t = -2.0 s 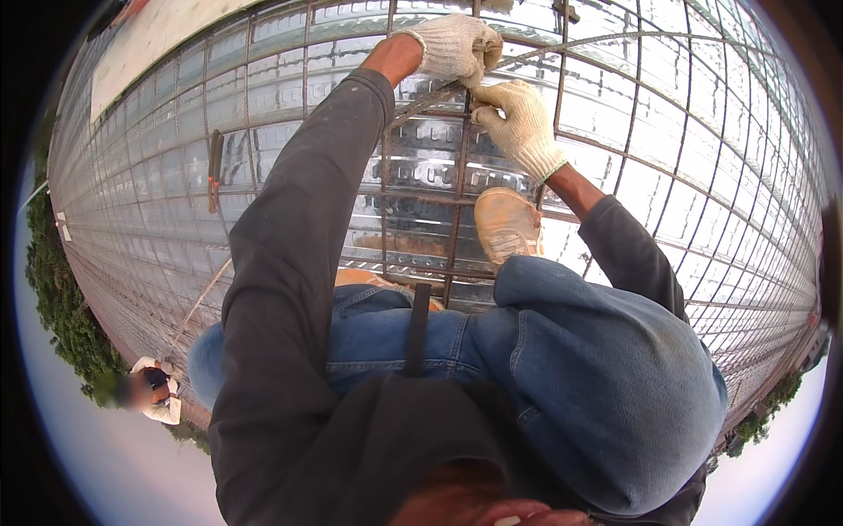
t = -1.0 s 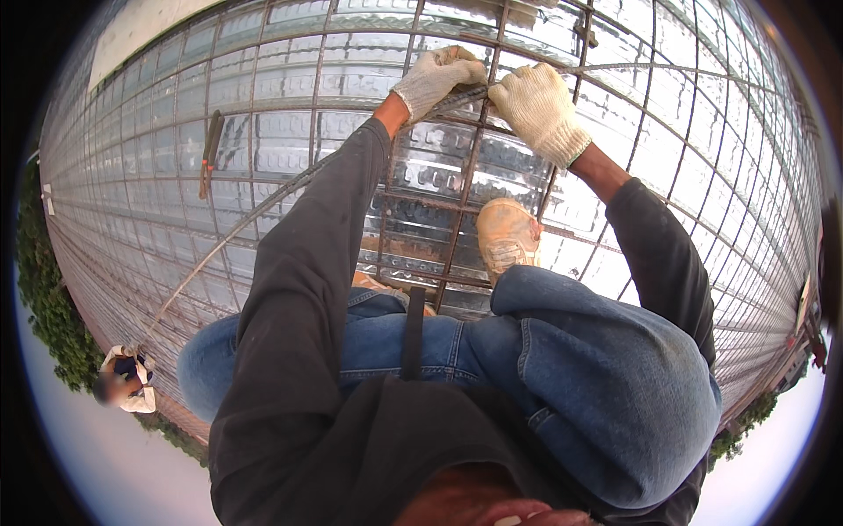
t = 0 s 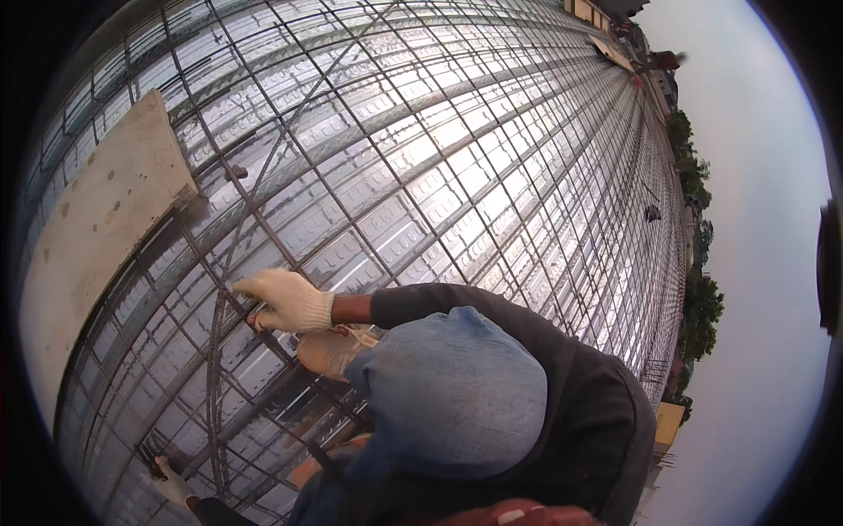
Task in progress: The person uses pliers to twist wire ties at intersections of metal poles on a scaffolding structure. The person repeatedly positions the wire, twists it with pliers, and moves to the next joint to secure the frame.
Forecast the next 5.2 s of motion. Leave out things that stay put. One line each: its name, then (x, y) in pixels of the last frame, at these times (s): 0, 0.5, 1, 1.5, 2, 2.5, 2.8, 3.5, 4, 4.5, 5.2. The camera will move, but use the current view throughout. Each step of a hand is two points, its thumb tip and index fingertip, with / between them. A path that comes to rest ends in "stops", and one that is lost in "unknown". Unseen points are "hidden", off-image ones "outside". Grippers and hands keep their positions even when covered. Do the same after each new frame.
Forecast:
pliers with orange-banded dark handles: (153, 467) (136, 458) (279, 428) (265, 359) (305, 254) (300, 230) (301, 218) (307, 216) (317, 247) (329, 223) (331, 250)
left hand: (159, 453)/(146, 458) (148, 462)/(130, 452) (270, 431)/(263, 417) (158, 431)/(116, 409) (206, 440)/(184, 436) (201, 445)/(184, 443) (201, 439)/(185, 440) (205, 442)/(189, 445) stops
right hand: (257, 322)/(240, 287) (265, 336)/(242, 302) (292, 444)/(265, 429) (282, 381)/(283, 376) (311, 290)/(280, 260) (292, 251)/(251, 248) (274, 241)/(243, 240) (279, 251)/(256, 245) (262, 301)/(287, 307) (318, 280)/(275, 249) (296, 338)/(305, 301)

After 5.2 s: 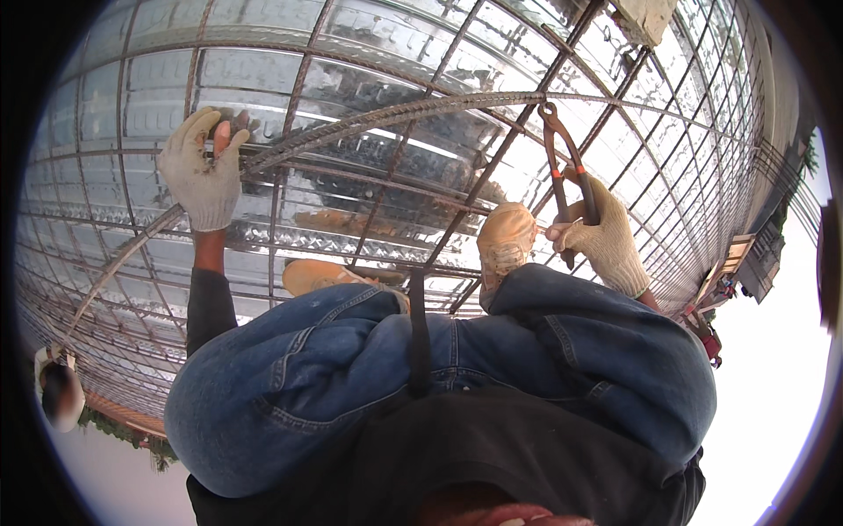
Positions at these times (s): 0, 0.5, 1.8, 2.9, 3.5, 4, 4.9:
pliers with orange-banded dark handles: (566, 168) (580, 159) (561, 170) (557, 174) (566, 160) (556, 160) (564, 164)
right hand: (549, 222)/(557, 193) (590, 218)/(605, 170) (535, 225)/(548, 207) (543, 204)/(533, 191) (566, 196)/(565, 184) (553, 194)/(554, 176) (568, 199)/(557, 165)

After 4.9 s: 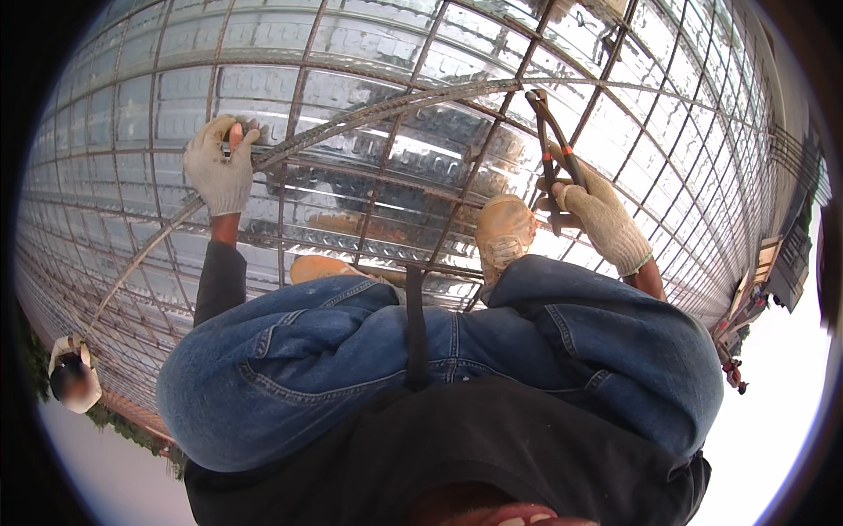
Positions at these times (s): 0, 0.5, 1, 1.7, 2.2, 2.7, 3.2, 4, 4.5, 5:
pliers with orange-banded dark handles: (556, 153) (557, 150) (562, 148) (530, 165) (540, 138) (485, 187) (471, 200) (475, 176) (481, 176) (470, 178)
length of thin tie wire: hidden hidden hidden hidden hidden hidden hidden hidden (108, 172) (391, 146)
left hand: (249, 132)/(232, 123) (249, 132)/(232, 123) (250, 131)/(232, 122) (250, 131)/(232, 123) (248, 130)/(231, 124) (252, 123)/(237, 120) (328, 141)/(294, 123) (127, 160)/(100, 167) (105, 172)/(107, 180) (381, 159)/(374, 160)
right hand: (562, 186)/(552, 156) (564, 185)/(558, 158) (572, 162)/(552, 164) (540, 192)/(528, 172) (539, 173)/(535, 167) (498, 225)/(494, 210) (486, 241)/(484, 218) (496, 226)/(492, 171) (517, 235)/(510, 173) (410, 166)/(391, 95)

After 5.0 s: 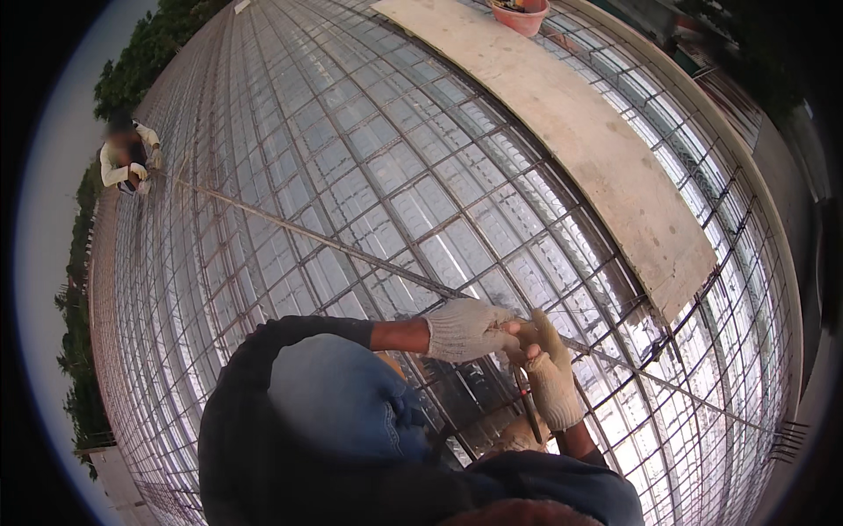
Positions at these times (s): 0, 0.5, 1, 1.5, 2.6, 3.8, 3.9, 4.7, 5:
length of thin tie wire: (519, 335) (569, 361) (591, 358) (606, 403) (560, 366) (549, 363) (548, 359) (578, 380) (584, 384)
left hand: (514, 336)/(501, 337) (496, 396)/(474, 382) (505, 381)/(480, 370) (543, 378)/(543, 364) (490, 286)/(497, 285) (578, 315)/(582, 320) (575, 313)/(579, 320) (567, 401)/(559, 411) (556, 412)/(561, 407)
right hand: (529, 345)/(532, 314) (649, 345)/(629, 336) (678, 350)/(670, 342) (683, 421)/(683, 410) (627, 411)/(609, 409) (544, 400)/(522, 398) (545, 398)/(524, 396) (591, 375)/(575, 363) (607, 374)/(588, 364)

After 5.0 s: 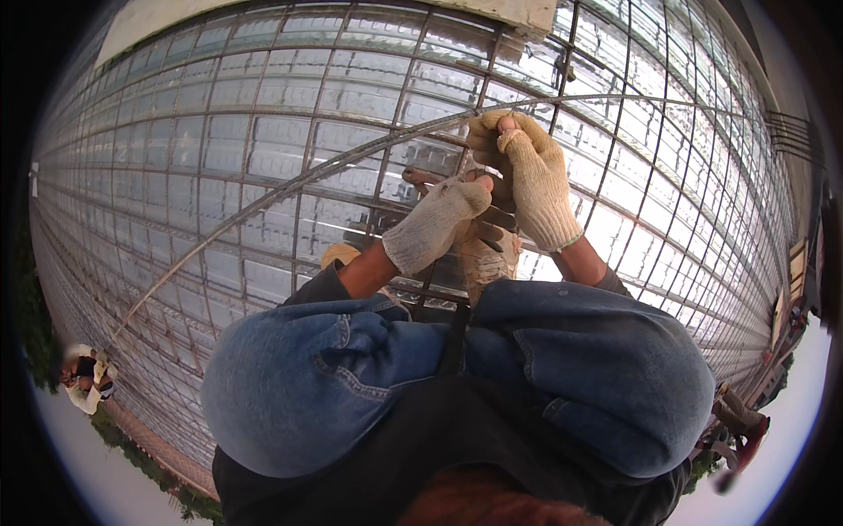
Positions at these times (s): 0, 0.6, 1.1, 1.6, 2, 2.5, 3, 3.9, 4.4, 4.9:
length of thin tie wire: (495, 150) (531, 147) (575, 160) (562, 170) (550, 176) (534, 180) (586, 220) (439, 234) (460, 197) (450, 183)
left hand: (490, 202)/(498, 191) (494, 208)/(485, 212) (467, 206)/(452, 192) (436, 208)/(422, 195) (417, 196)/(418, 190) (378, 201)/(383, 188) (435, 247)/(440, 237) (480, 301)/(492, 297) (479, 274)/(485, 260) (443, 187)/(450, 180)
right hand: (506, 120)/(480, 126) (602, 87)/(584, 89) (693, 99)/(680, 85) (705, 128)/(698, 119) (699, 131)/(693, 121) (692, 142)/(685, 128) (744, 171)/(736, 161) (443, 233)/(431, 223) (458, 185)/(447, 191) (463, 183)/(454, 194)

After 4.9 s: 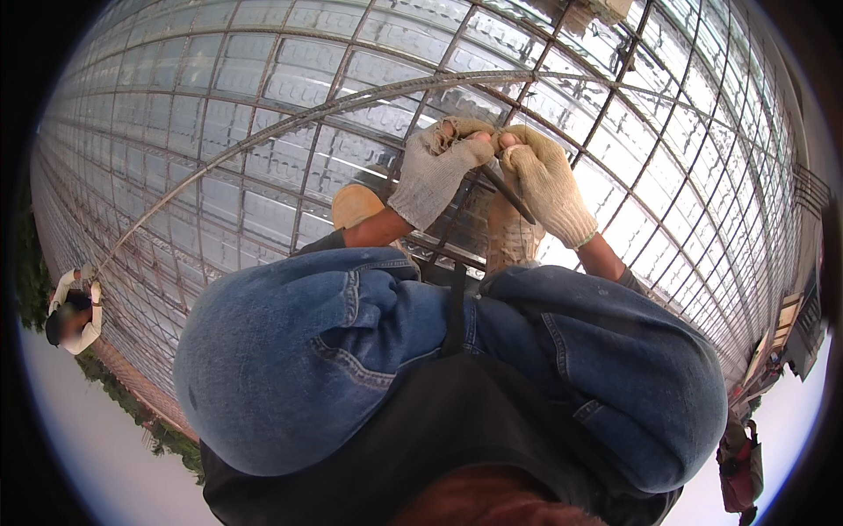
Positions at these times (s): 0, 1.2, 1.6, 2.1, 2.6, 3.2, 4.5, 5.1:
length of thin tie wire: (495, 139) (502, 141) (490, 159) (485, 167) (516, 154) (551, 186) (550, 190) (546, 198)
left hand: (488, 142)/(495, 136) (474, 129)/(490, 114) (486, 144)/(498, 141) (487, 150)/(501, 149) (499, 150)/(517, 142) (493, 164)/(499, 159) (487, 155)/(494, 159) (484, 153)/(492, 159)
right hand: (510, 143)/(496, 152) (508, 151)/(489, 156) (489, 169)/(487, 187) (487, 172)/(481, 190) (521, 155)/(508, 155) (607, 214)/(610, 205) (601, 211)/(597, 207) (598, 217)/(597, 230)

